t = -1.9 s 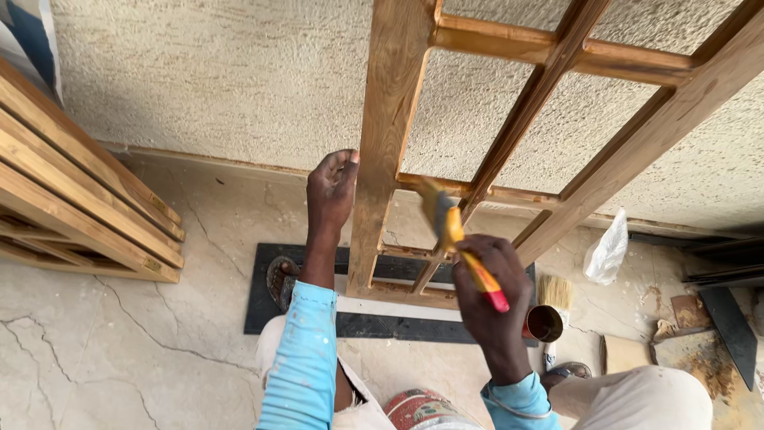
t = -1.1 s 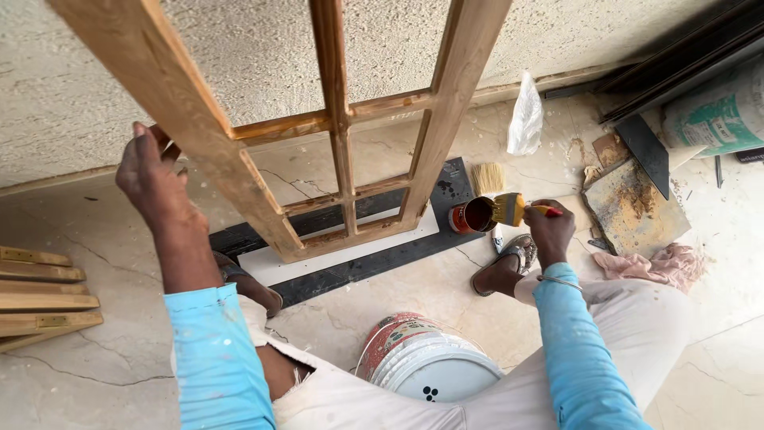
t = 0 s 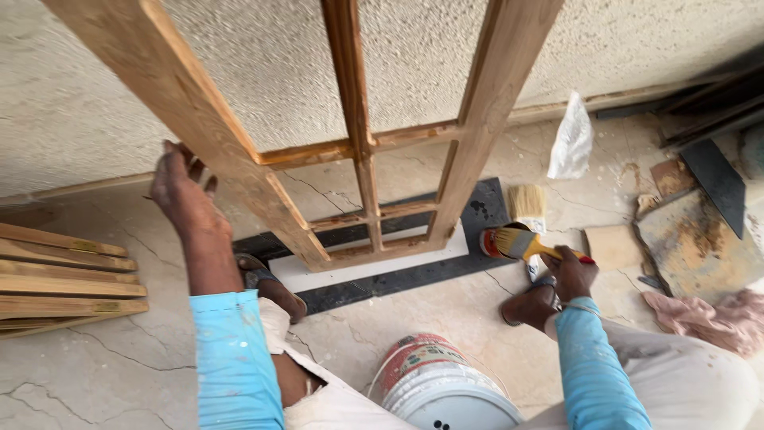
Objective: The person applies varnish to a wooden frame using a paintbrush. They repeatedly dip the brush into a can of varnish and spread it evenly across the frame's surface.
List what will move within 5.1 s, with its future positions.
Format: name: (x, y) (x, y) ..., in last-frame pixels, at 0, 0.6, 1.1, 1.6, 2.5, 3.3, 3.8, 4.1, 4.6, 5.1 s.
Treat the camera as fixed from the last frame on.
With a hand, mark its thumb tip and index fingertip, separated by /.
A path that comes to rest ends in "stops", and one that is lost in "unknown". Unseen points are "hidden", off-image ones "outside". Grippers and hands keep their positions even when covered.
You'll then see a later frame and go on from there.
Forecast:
yellow paintbrush with red tip: (534, 246) (551, 257) (321, 143) (338, 159) (332, 131) (353, 198) (291, 154) (324, 182) (338, 201) (331, 188)
left hand: (169, 146)/(193, 144) (183, 179)/(203, 167) (148, 218)/(174, 204) (142, 213)/(168, 199) (146, 216)/(174, 200) (145, 205)/(172, 192) (146, 204)/(176, 195) (151, 201)/(180, 191) (150, 197)/(180, 188) (149, 195)/(180, 187)
right hand: (556, 248)/(562, 248) (598, 288)/(575, 259) (373, 178)/(363, 166) (379, 169)/(372, 155) (383, 172)/(374, 160) (369, 186)/(365, 183) (353, 168)/(344, 161) (359, 173)/(354, 168) (376, 213)/(373, 208) (370, 199)/(370, 192)

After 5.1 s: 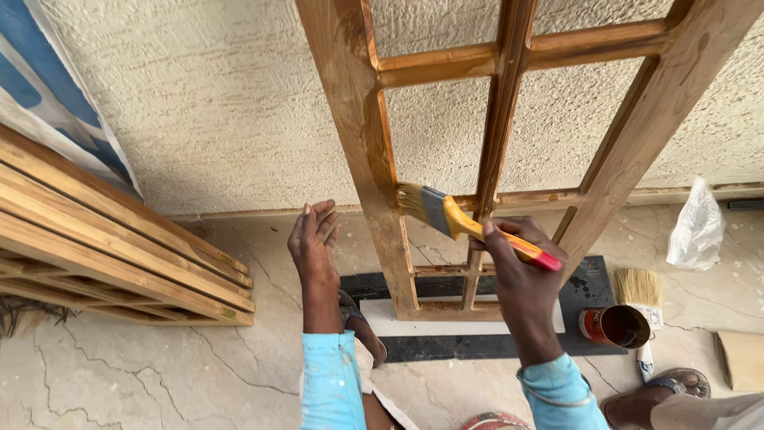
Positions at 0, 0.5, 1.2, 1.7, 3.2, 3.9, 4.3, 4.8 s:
yellow paintbrush with red tip: (460, 220) (485, 156) (509, 357) (549, 383) (443, 213) (457, 207) (409, 197) (409, 201)
left hand: (307, 205)/(326, 204) (307, 206)/(324, 203) (306, 213)/(322, 211) (306, 219)/(322, 215) (308, 219)/(324, 214) (326, 210)/(341, 208) (333, 212)/(346, 207) (333, 214)/(346, 209)
right hand: (496, 234)/(493, 230) (531, 183)/(526, 170) (525, 386)/(526, 362) (575, 411)/(541, 399) (433, 264)/(437, 223) (441, 264)/(450, 222) (414, 271)/(424, 224) (423, 275)/(433, 228)

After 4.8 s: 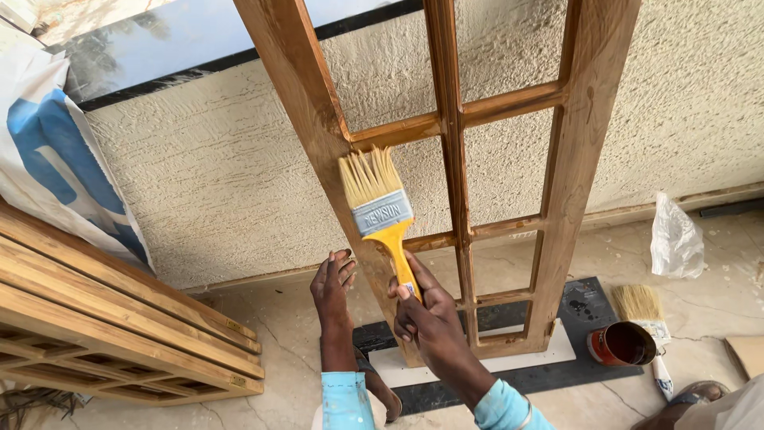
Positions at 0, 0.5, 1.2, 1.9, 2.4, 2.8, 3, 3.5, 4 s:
yellow paintbrush with red tip: (390, 235) (433, 246) (433, 235) (425, 222) (398, 232) (431, 218) (425, 264) (424, 207) (431, 218)
right hand: (408, 295)/(414, 256) (433, 295)/(441, 267) (427, 280)/(441, 249) (419, 278)/(434, 246) (414, 276)/(415, 240) (452, 255)/(444, 220) (469, 279)/(444, 253) (452, 250)/(447, 214) (454, 248)/(445, 212)

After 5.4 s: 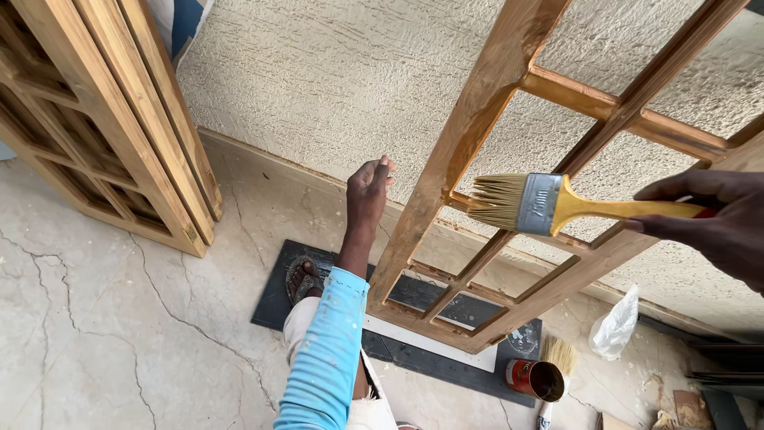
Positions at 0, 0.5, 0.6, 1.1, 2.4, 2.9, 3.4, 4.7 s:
yellow paintbrush with red tip: (571, 205) (573, 243) (550, 235) (510, 226) (507, 196) (514, 203) (501, 179) (660, 407)
left hand: (383, 160)/(391, 164) (394, 160)/(400, 167) (397, 160)/(403, 168) (401, 159)/(410, 165) (398, 156)/(407, 157) (400, 154)/(410, 155) (397, 151)/(408, 153) (401, 162)/(408, 167)
right hand: (630, 218)/(637, 195) (616, 259)/(610, 249) (579, 256)/(578, 243) (539, 255)/(538, 241) (525, 209)/(526, 199) (527, 208)/(531, 194) (485, 183)/(501, 183) (670, 413)/(677, 408)

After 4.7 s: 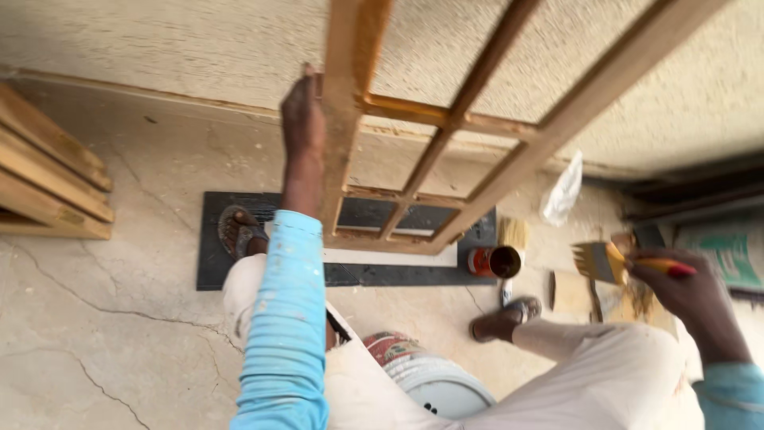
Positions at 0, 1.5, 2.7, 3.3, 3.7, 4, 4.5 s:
yellow paintbrush with red tip: (621, 264) (557, 265) (472, 102) (481, 30) (502, 17) outside outside
left hand: (307, 64)/(321, 69) (258, 97)/(276, 87) (282, 58)/(324, 47) (281, 58)/(322, 46) (287, 57)/(324, 51) (286, 54)/(322, 49) (287, 60)/(320, 58)
right hand: (631, 267)/(636, 260) (585, 270)/(581, 267) (491, 119)/(489, 90) (487, 92)/(490, 58) (502, 79)/(515, 49) (515, 81)/(519, 56) (468, 188)/(474, 167)

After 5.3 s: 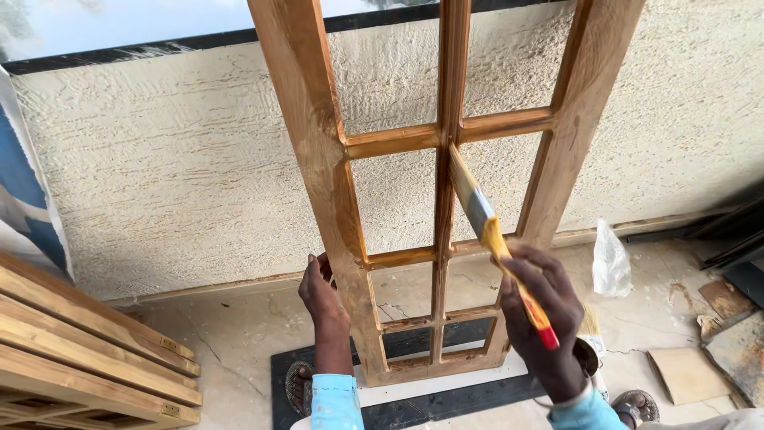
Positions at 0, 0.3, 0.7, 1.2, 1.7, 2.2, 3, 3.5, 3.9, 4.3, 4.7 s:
yellow paintbrush with red tip: (493, 236) (491, 199) (476, 250) (464, 305) (458, 350) (473, 311) (468, 361) (460, 336) (466, 319) (482, 303) (467, 310)
right hand: (515, 271)/(515, 252) (512, 254)/(514, 235) (488, 284)/(488, 267) (472, 339)/(473, 322) (465, 381)/(464, 364) (484, 351)/(482, 336) (474, 374)/(473, 363) (469, 357)/(468, 343) (482, 362)/(481, 348) (491, 341)/(491, 327) (485, 350)/(486, 336)

